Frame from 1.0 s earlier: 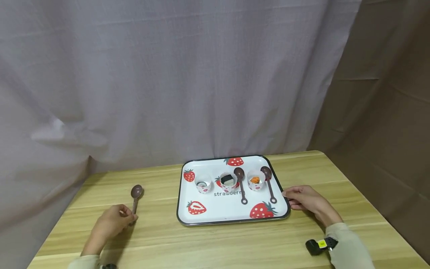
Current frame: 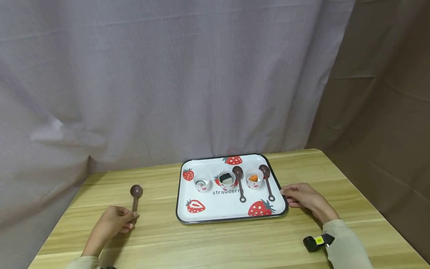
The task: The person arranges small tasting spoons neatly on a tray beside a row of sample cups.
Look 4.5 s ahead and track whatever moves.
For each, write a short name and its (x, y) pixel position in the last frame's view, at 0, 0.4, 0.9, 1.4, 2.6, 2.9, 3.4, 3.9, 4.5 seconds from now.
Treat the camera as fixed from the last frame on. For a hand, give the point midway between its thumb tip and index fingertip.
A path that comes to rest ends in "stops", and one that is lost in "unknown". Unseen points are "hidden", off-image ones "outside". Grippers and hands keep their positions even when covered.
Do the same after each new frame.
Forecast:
brown plastic tasting spoon: (136, 200) (138, 196) (140, 191) (144, 186) (166, 172) (171, 170) (184, 167) (192, 165) (209, 169)
left hand: (144, 216) (146, 212) (148, 207) (154, 205) (177, 192) (182, 190) (194, 185) (202, 185) (213, 189)

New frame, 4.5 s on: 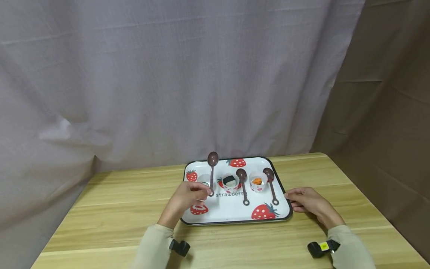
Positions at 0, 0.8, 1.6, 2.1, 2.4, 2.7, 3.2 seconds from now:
brown plastic tasting spoon: (212, 171) (215, 177) (220, 186) stops
left hand: (217, 191) (221, 196) (224, 202) (223, 202) (223, 203) (223, 203) (221, 200)

